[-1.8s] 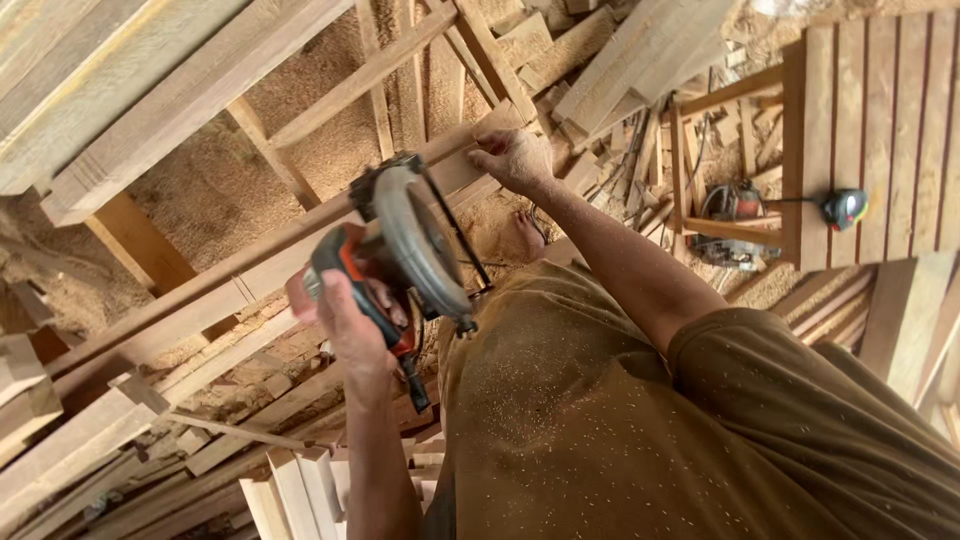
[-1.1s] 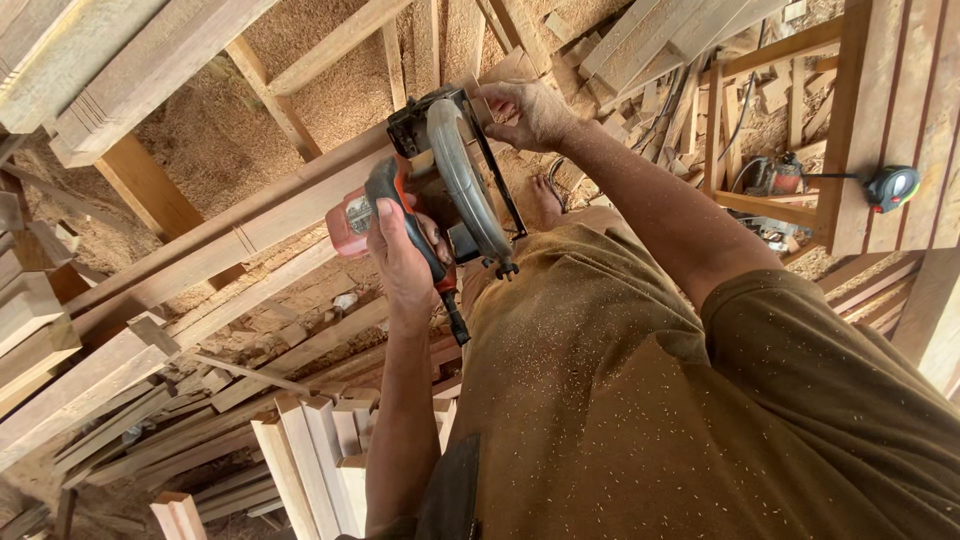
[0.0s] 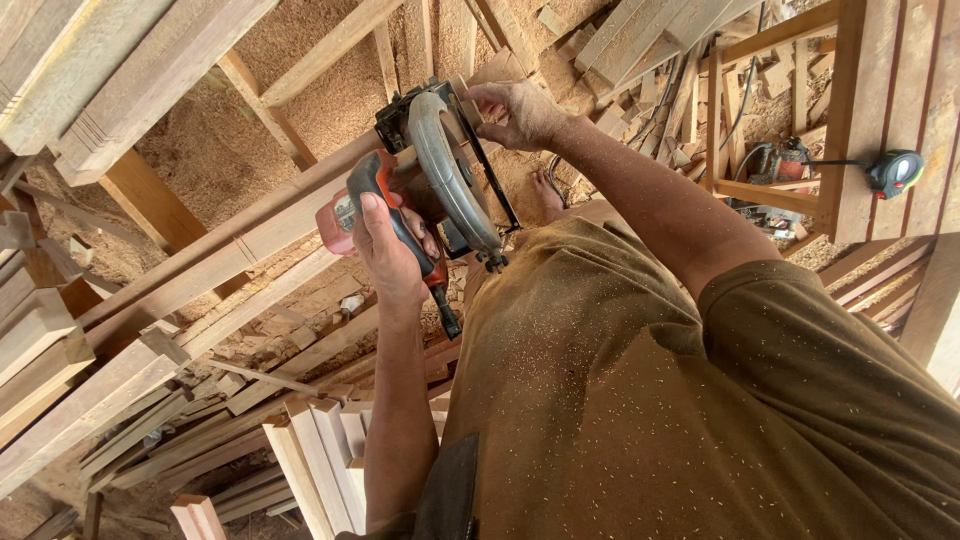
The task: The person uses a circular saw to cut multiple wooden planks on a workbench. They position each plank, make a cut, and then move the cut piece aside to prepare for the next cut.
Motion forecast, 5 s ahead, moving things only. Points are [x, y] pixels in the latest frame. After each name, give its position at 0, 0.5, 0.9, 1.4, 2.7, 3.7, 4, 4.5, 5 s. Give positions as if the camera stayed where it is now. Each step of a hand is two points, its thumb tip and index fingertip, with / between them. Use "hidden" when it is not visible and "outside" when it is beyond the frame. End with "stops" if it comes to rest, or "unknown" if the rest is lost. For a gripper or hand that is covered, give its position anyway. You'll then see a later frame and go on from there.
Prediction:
long rebated wooden plank: [293, 214] [290, 216] [291, 216] [289, 216] [282, 220] [265, 223] [198, 232] [174, 261] [327, 116]
left hand: [361, 201]/[396, 200] [354, 193]/[391, 195] [347, 181]/[383, 183] [331, 156]/[368, 163] [324, 161]/[362, 168] [295, 102]/[339, 122] [241, 230]/[293, 216] [103, 447]/[133, 396] [110, 440]/[135, 394]
right hand: [480, 133]/[466, 91] [479, 136]/[466, 95] [481, 136]/[466, 96] [476, 137]/[463, 100] [472, 140]/[466, 106] [472, 122]/[458, 80] [484, 64]/[478, 17] [352, 204]/[308, 146] [486, 59]/outside

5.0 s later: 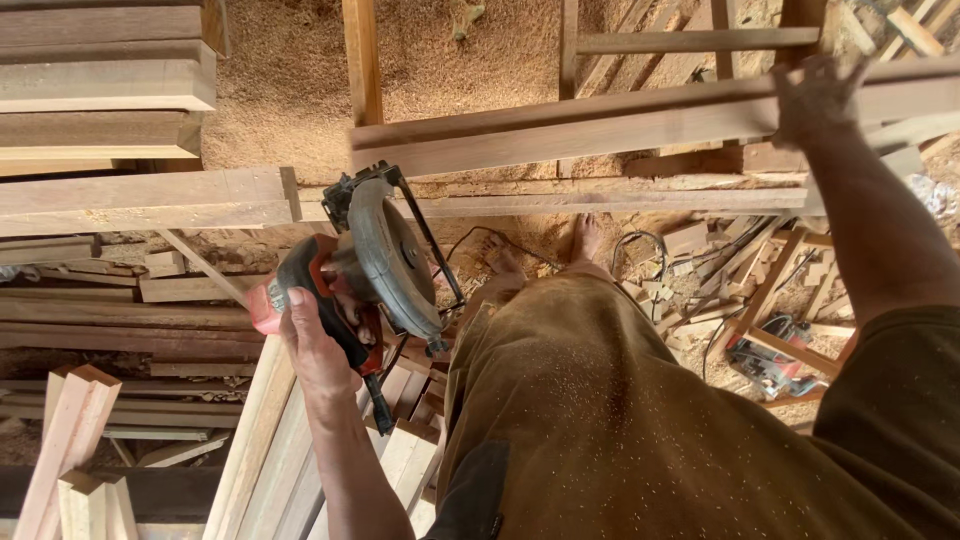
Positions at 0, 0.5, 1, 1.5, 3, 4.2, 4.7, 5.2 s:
long rebated wooden plank: [675, 117] [710, 113] [694, 134] [650, 153] [659, 156] [672, 153] stops
left hand: [290, 290]/[306, 250] [340, 266]/[358, 225] [392, 247]/[419, 231] [409, 241]/[424, 212] [411, 230]/[429, 203] [405, 208]/[429, 186] [408, 197]/[440, 194] [399, 180]/[431, 183]
right hand: [736, 148]/[748, 58] [529, 182]/[512, 111] [508, 198]/[507, 157] [502, 195]/[503, 154] [504, 197]/[507, 158] stops

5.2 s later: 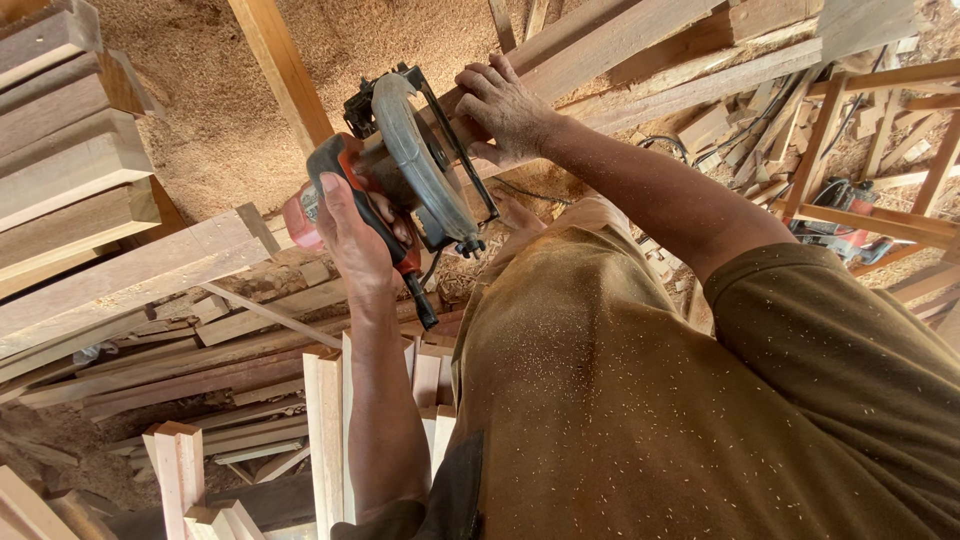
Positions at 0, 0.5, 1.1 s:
left hand: [321, 179]/[364, 168] [301, 148]/[347, 154] [347, 237]/[356, 192]

